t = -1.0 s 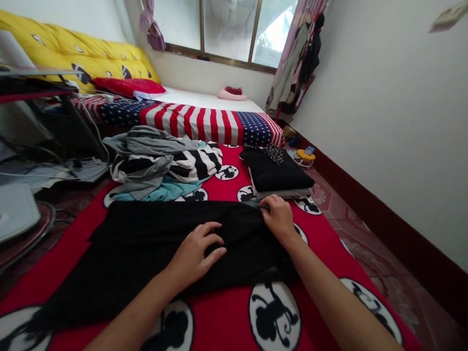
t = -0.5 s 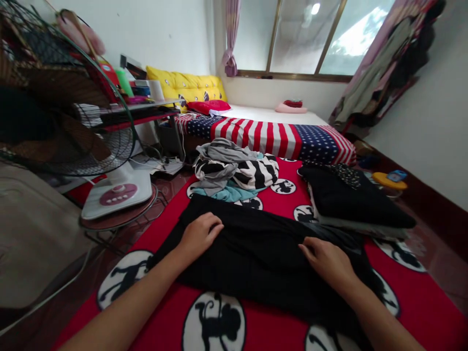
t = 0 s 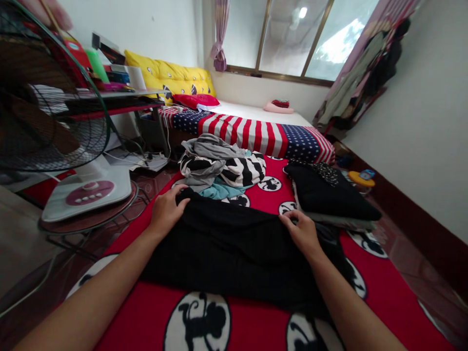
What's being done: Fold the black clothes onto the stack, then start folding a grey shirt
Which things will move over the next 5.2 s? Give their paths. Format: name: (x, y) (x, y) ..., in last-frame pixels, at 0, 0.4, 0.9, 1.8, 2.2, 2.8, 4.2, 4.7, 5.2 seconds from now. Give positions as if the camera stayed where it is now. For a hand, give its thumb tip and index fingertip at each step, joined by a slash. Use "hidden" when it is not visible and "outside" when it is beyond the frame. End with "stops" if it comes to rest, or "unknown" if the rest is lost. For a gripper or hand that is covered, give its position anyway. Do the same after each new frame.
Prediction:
black lace-trimmed top: (241, 252) (239, 253) (237, 251) (241, 257) (236, 255) (232, 256) (246, 252) (248, 243) (252, 254)
left hand: (188, 199)/(188, 187) (197, 220)/(196, 216) (184, 215)/(189, 218) (244, 236)/(250, 215) (242, 237)/(248, 215) (240, 233)/(245, 214) (203, 222)/(200, 204) (173, 211)/(160, 200) (184, 210)/(185, 210)
right hand: (280, 215)/(284, 221) (268, 240)/(271, 238) (268, 248)/(265, 249) (273, 245)/(271, 223) (291, 251)/(291, 227) (261, 259)/(276, 229) (305, 249)/(312, 231) (249, 263)/(244, 250) (192, 247)/(207, 211)

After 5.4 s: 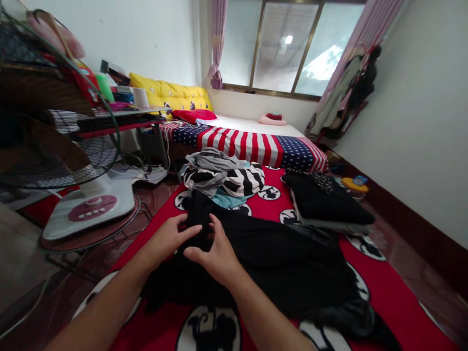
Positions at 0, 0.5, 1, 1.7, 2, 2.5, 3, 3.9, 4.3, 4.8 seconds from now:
black lace-trimmed top: (260, 261) (289, 254) (314, 265) (298, 273) (300, 274) (298, 275) (320, 296) (251, 267) (270, 285) (263, 277)
left hand: (204, 227)/(202, 222) (256, 221)/(254, 214) (313, 275)/(307, 244) (291, 259)/(274, 228) (291, 252)/(282, 229) (279, 240)/(277, 227) (273, 244)/(289, 245) (124, 222)/(148, 201) (265, 244)/(270, 227) (263, 256)/(260, 230)
right hand: (184, 254)/(208, 215) (298, 228)/(300, 214) (344, 258)/(344, 247) (312, 249)/(313, 232) (308, 246)/(309, 230) (314, 250)/(315, 234) (291, 255)/(301, 241) (302, 259)/(302, 261) (302, 237)/(300, 217) (279, 255)/(280, 233)

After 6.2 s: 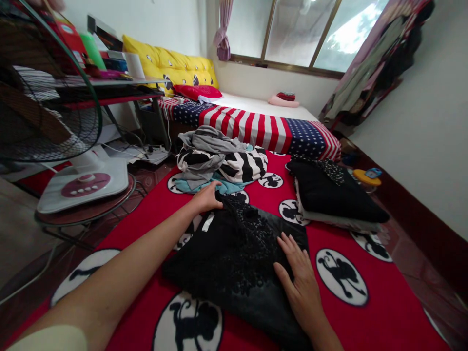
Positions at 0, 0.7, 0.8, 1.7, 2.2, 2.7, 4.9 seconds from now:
black lace-trimmed top: (238, 258) (239, 256) (238, 257) (241, 258) (241, 259) (247, 258) (336, 178)
left hand: (224, 206)/(225, 191) (216, 192)/(219, 184) (214, 191)/(214, 185) (191, 249)/(176, 254) (175, 251)/(175, 248) (218, 227)/(216, 229) (211, 224)/(212, 223)
right hand: (277, 262)/(277, 239) (277, 262)/(278, 239) (277, 263)/(278, 239) (277, 262)/(277, 239) (285, 262)/(285, 240) (290, 266)/(290, 256) (391, 148)/(399, 147)

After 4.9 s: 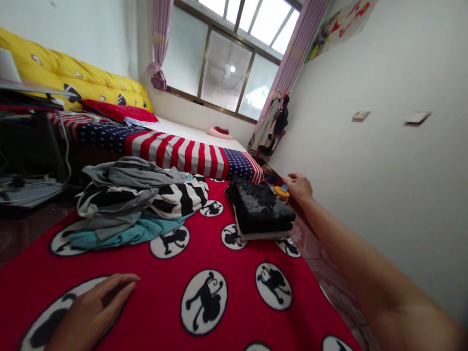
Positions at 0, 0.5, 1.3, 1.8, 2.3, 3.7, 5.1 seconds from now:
right hand: (283, 177)/(286, 176) (246, 202)/(253, 198) (245, 199)/(252, 195) (234, 213)/(236, 205) (210, 259)/(205, 256) unknown

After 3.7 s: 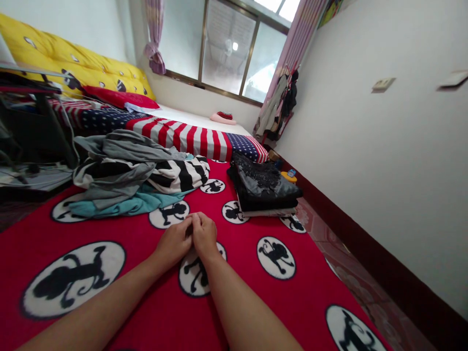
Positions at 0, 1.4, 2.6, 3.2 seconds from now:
grey shirt: (124, 153) (124, 153) (130, 152) (178, 267)
left hand: (195, 232)/(200, 225) (132, 198)/(139, 187) (143, 157)/(142, 153) (166, 266)/(177, 252)

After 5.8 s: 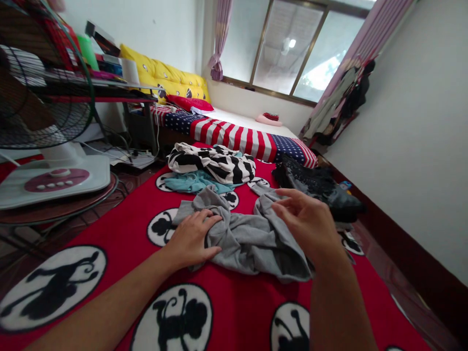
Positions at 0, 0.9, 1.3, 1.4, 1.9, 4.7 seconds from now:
grey shirt: (245, 239) (255, 216) (239, 212) (232, 209) (241, 217) (186, 259)
left hand: (216, 244)/(223, 219) (209, 212)/(225, 218) (208, 220)/(206, 202) (200, 211)/(196, 191) (197, 206)/(193, 187) unknown
right hand: (271, 206)/(273, 195) (295, 182)/(289, 181) (268, 190)/(275, 179) (261, 195)/(275, 174) (284, 192)/(287, 191) (227, 258)/(226, 244)

